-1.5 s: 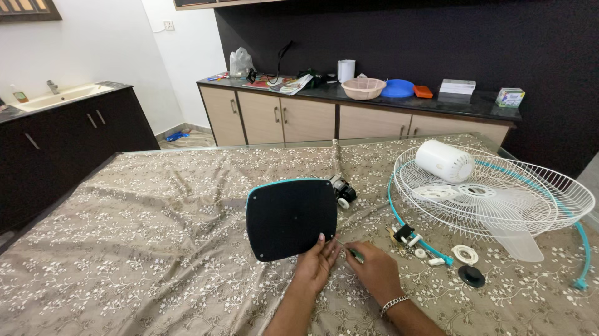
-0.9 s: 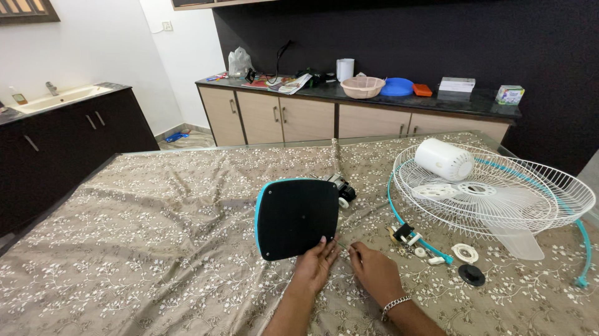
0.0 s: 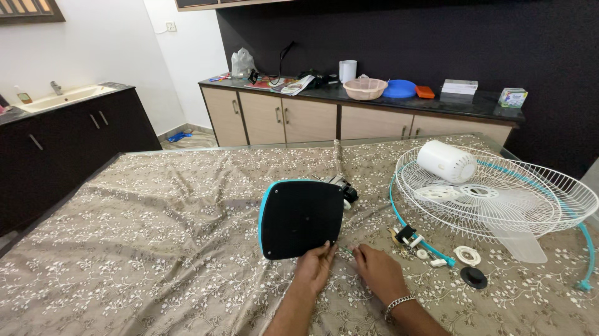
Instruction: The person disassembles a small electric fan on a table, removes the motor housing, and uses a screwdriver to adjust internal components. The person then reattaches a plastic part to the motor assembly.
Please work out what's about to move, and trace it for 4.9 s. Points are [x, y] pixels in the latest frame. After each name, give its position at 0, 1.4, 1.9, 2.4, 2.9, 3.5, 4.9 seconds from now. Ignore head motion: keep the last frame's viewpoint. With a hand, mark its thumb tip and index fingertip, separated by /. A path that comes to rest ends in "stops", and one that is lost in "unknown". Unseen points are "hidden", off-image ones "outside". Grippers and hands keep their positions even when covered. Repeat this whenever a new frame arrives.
turquoise fan base with black bottom: [300, 218] [302, 217] [303, 217] [308, 216] [311, 216] [310, 214] [327, 224]

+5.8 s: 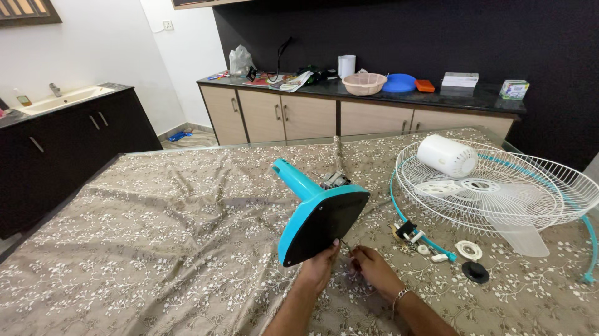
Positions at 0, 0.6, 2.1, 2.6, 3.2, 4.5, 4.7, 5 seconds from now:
turquoise fan base with black bottom: [321, 218] [308, 213] [316, 215] [313, 212] [324, 214] [292, 193] [296, 200] [308, 212]
green-handled screwdriver: [351, 250] [350, 248] [355, 249] [352, 245] [359, 248] [365, 255] [366, 253] [372, 239]
left hand: [336, 245]/[334, 235] [335, 241]/[327, 229] [338, 243]/[329, 232] [337, 242]/[327, 230] [340, 239]/[339, 235] [296, 229]/[290, 217] [286, 231]/[271, 225] [293, 245]/[292, 220]
right hand: [355, 250]/[348, 256] [351, 255]/[355, 251] [353, 254]/[359, 250] [355, 255]/[356, 246] [356, 250]/[356, 248] [355, 252]/[356, 257] [358, 250]/[357, 257] [372, 238]/[365, 245]

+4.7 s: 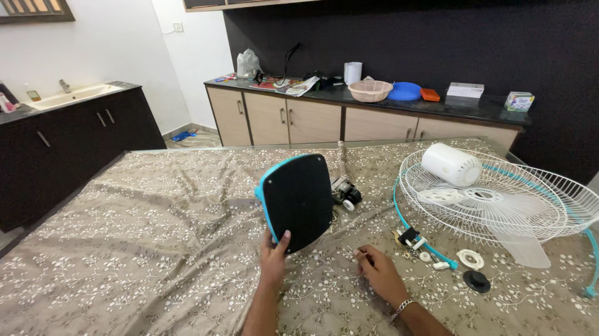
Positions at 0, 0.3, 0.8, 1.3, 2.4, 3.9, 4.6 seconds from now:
turquoise fan base with black bottom: [297, 202] [309, 214] [324, 222] [305, 213] [225, 223] [223, 217] [223, 217]
green-handled screwdriver: [366, 256] [372, 243] [382, 238] [375, 240] [369, 249] hidden [384, 232]
left hand: [286, 233]/[272, 226] [293, 247]/[293, 221] [306, 254]/[321, 236] [296, 243]/[293, 224] [201, 218]/[198, 196] [329, 225]/[327, 222] [324, 212]/[304, 191]
right hand: [358, 253]/[356, 260] [371, 241]/[365, 248] [373, 235]/[370, 242] [372, 238]/[364, 248] [365, 257]/[369, 227] [361, 259]/[367, 253] [359, 256]/[364, 248]

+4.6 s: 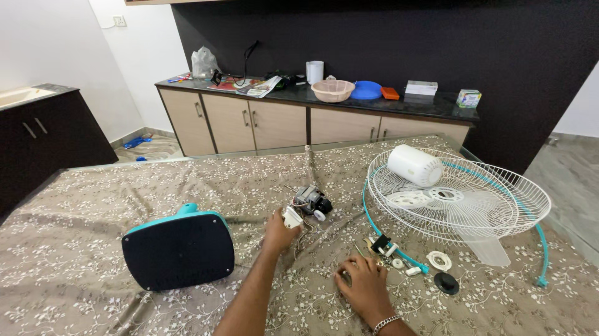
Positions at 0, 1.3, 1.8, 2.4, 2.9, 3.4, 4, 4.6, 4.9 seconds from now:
green-handled screwdriver: [360, 254] [367, 267] stops
fan motor assembly with white bracket: [313, 202] [317, 203] [316, 207] [324, 241] [327, 250] [326, 253] [317, 262] [318, 266] [320, 272]
left hand: [300, 229]/[278, 208] [315, 212]/[299, 191] [315, 214]/[298, 197] [320, 250]/[311, 220] [321, 260]/[315, 226] [319, 265]/[317, 235] [335, 287]/[324, 257] [333, 292]/[327, 262] [333, 296]/[328, 266]
right hand: [336, 279]/[341, 269] [336, 285]/[342, 277] [334, 271]/[343, 255] [330, 280]/[342, 251] [335, 283]/[345, 262] [330, 284]/[342, 263] [339, 285]/[339, 269] [338, 292]/[340, 273] [339, 297]/[341, 278]

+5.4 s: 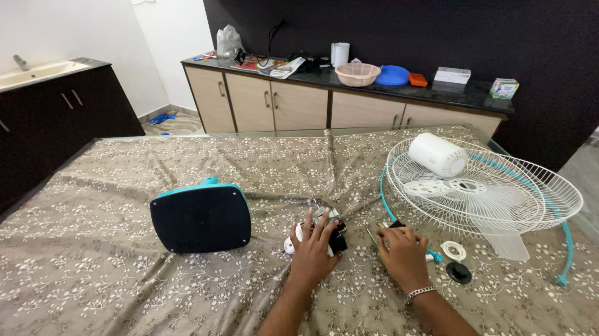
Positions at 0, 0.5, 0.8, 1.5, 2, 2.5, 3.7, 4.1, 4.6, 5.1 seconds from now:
left hand: [339, 258]/[333, 222] [335, 252]/[328, 217] [335, 253]/[329, 217] [334, 254]/[328, 218] [334, 252]/[328, 218] [335, 254]/[329, 219] [335, 247]/[326, 211] stops
right hand: [377, 241]/[378, 234] [409, 238]/[405, 234] [416, 245]/[403, 243] [403, 246]/[403, 240] [396, 251]/[402, 246] [398, 250]/[402, 244] [402, 247]/[402, 243] [404, 246]/[401, 244] [392, 251]/[393, 244] [376, 257]/[388, 252]

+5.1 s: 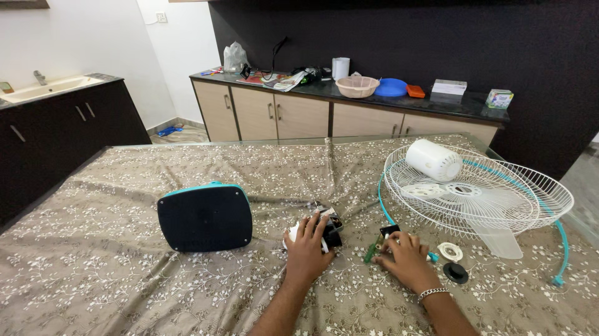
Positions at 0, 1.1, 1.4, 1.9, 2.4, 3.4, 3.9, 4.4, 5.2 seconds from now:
left hand: [331, 253]/[325, 215] [334, 256]/[327, 217] [333, 256]/[327, 216] [333, 256]/[327, 217] [334, 255]/[324, 215] [324, 243]/[317, 219] [319, 246]/[320, 226] [317, 247]/[320, 228] [329, 256]/[322, 232]
right hand: [373, 261]/[385, 257] [389, 254]/[389, 247] [396, 247]/[395, 242] [386, 251]/[386, 248] [385, 248]/[393, 248] [369, 249]/[369, 245] [367, 253]/[365, 250] [367, 253]/[367, 250] [347, 236]/[346, 231]

